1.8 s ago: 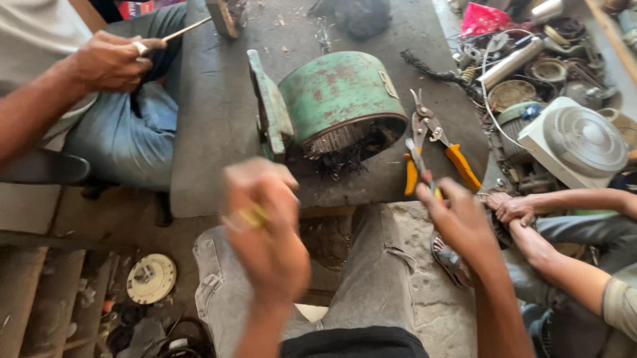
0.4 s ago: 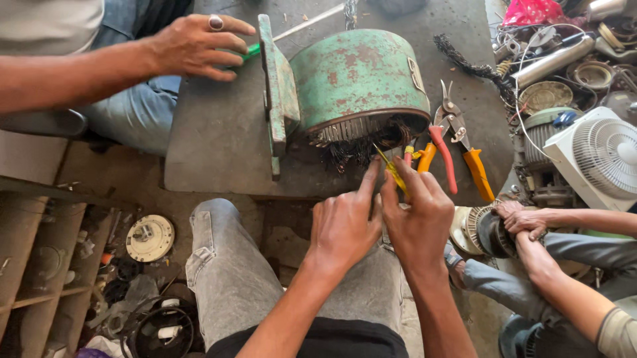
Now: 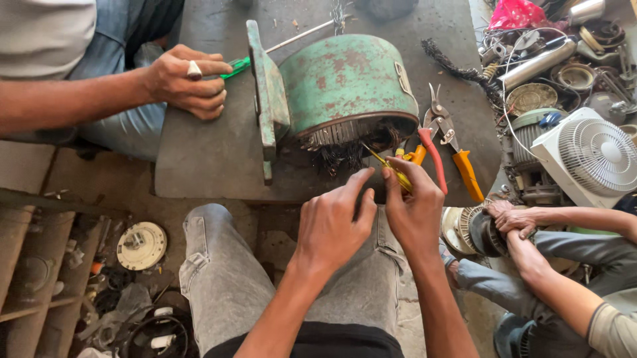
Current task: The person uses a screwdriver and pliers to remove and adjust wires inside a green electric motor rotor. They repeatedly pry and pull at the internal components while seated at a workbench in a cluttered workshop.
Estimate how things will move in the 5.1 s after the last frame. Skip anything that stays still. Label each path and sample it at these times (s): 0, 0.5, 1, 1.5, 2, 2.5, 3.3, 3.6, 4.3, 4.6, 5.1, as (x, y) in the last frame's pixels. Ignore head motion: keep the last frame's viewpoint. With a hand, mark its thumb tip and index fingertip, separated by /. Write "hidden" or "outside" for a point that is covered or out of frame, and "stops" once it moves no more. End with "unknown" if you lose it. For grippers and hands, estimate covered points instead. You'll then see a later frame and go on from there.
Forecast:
small yellow screwdriver: (392, 172) (392, 168) (390, 174) (371, 178) (390, 174) (369, 166) (398, 203) (393, 168) (378, 162) (373, 160) (385, 214)
left hand: (371, 192)/(368, 164) (350, 180)/(350, 159) (355, 189)/(353, 168) (354, 191)/(352, 173) (353, 189)/(348, 158) (356, 177)/(348, 151) (358, 142)/(348, 143) (356, 141)/(348, 143) (356, 142)/(348, 145) (354, 141)/(346, 140) (356, 139)/(357, 145)
right hand: (388, 167)/(392, 157) (388, 165)/(392, 171) (382, 164)/(389, 167) (364, 169)/(371, 172) (380, 162)/(390, 168) (368, 166)/(371, 175) (393, 197)/(397, 199) (382, 158)/(392, 152) (369, 153)/(378, 151) (363, 144)/(366, 146) (391, 224)/(392, 219)

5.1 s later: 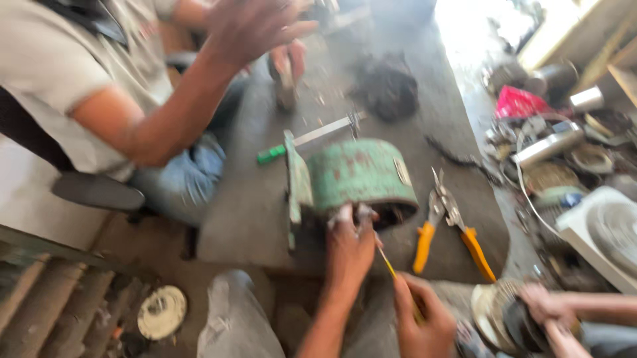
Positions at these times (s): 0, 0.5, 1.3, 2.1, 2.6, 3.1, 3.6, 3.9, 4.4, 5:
small yellow screwdriver: (396, 279) (401, 304) (412, 317) (375, 237) (386, 282) (409, 323) (404, 332) (401, 334) (404, 274) (390, 250)
green electric motor housing: (353, 183) (357, 186) (356, 187) (348, 185) (344, 183) (352, 184) (350, 183) (352, 179) (346, 185) (341, 181)
left hand: (365, 209)/(366, 213) (361, 205)/(365, 215) (362, 204)/(362, 200) (361, 228)/(356, 224) (358, 212)/(364, 214) (358, 199)/(370, 212) (362, 199)/(356, 194) (371, 185)/(366, 177) (362, 230)/(358, 212) (367, 239)/(356, 222)
right hand: (402, 291)/(403, 285) (404, 312)/(407, 306) (410, 315)/(414, 308) (374, 231)/(373, 231) (391, 292)/(390, 284) (411, 329)/(413, 320) (405, 336)/(407, 326) (402, 337)/(404, 327) (400, 276)/(408, 268) (385, 244)/(393, 240)

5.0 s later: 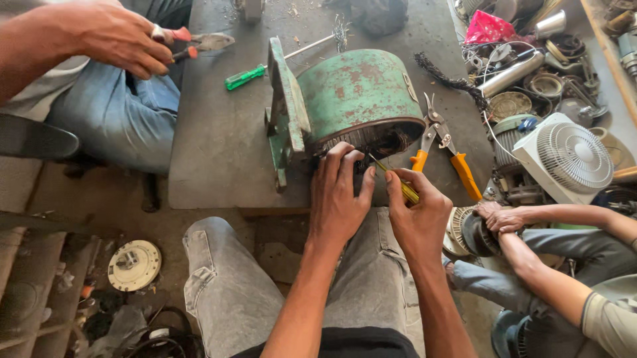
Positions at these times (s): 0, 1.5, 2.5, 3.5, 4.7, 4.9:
small yellow screwdriver: (395, 180) (395, 243) (413, 231) (415, 239) (397, 176) (394, 178)
green electric motor housing: (348, 105) (340, 107) (337, 105) (317, 109) (345, 103) (347, 104)
left hand: (371, 171)/(359, 154) (371, 153)/(361, 150) (366, 137)/(360, 135) (338, 133)/(332, 112) (361, 163)/(362, 137) (365, 165)/(363, 137)
right hand: (391, 174)/(397, 170) (396, 240)/(397, 230) (411, 228)/(411, 220) (412, 236)/(413, 227) (393, 168)/(397, 164) (389, 171)/(394, 166)

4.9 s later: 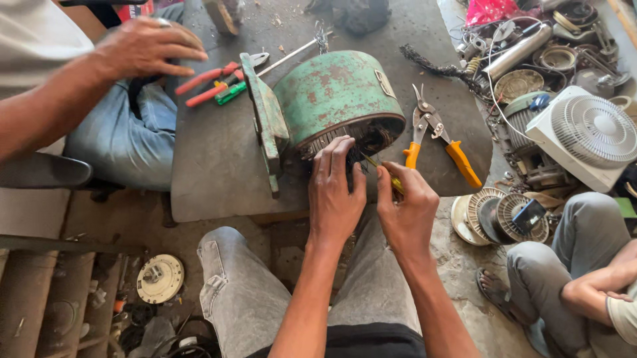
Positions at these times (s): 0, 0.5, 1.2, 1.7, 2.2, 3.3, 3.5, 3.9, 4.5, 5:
small yellow screwdriver: (387, 175) (374, 174) (421, 238) (411, 240) (405, 205) (392, 177) (392, 181) (388, 184) stops
green electric motor housing: (330, 107) (334, 112) (334, 113) (335, 120) (338, 117) (332, 114) stops
left hand: (357, 165)/(350, 138) (354, 161)/(350, 138) (357, 141)/(356, 142) (349, 134)/(340, 126) (350, 145)/(348, 138) (360, 167)/(348, 140) (360, 168)/(349, 141) (359, 167)/(349, 139) (360, 167)/(350, 139) (367, 172)/(352, 139)
right hand: (381, 169)/(386, 163) (386, 171)/(374, 174) (427, 236)/(418, 233) (416, 239)/(409, 234) (410, 208)/(409, 199) (391, 172)/(387, 173) (386, 176)/(388, 170) (382, 176)/(387, 167) stops

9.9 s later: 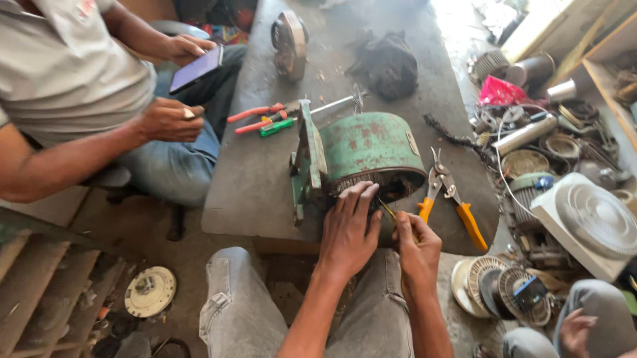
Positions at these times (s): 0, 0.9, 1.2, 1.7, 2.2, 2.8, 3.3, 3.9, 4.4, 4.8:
small yellow screwdriver: (394, 217) (396, 238) (418, 253) (425, 259) (404, 274) (402, 231) (399, 211) (377, 218) (414, 242) (409, 224)
green electric motor housing: (360, 159) (356, 159) (352, 165) (353, 160) (333, 160) (354, 147) stops
left hand: (378, 214)/(372, 185) (370, 198)/(365, 190) (363, 193)/(360, 192) (361, 185)/(351, 170) (351, 168)/(332, 156) (353, 222)/(355, 208) (370, 200)/(362, 185) (373, 194)/(362, 185) (375, 185)/(364, 191) (374, 191)/(366, 180)
right hand: (402, 217)/(396, 217) (401, 236)/(393, 233) (422, 252)/(417, 246) (427, 258)/(421, 251) (408, 268)/(403, 263) (396, 231)/(400, 219) (391, 207)/(395, 198) (382, 218)/(374, 211) (412, 242)/(410, 234) (402, 219)/(403, 209)

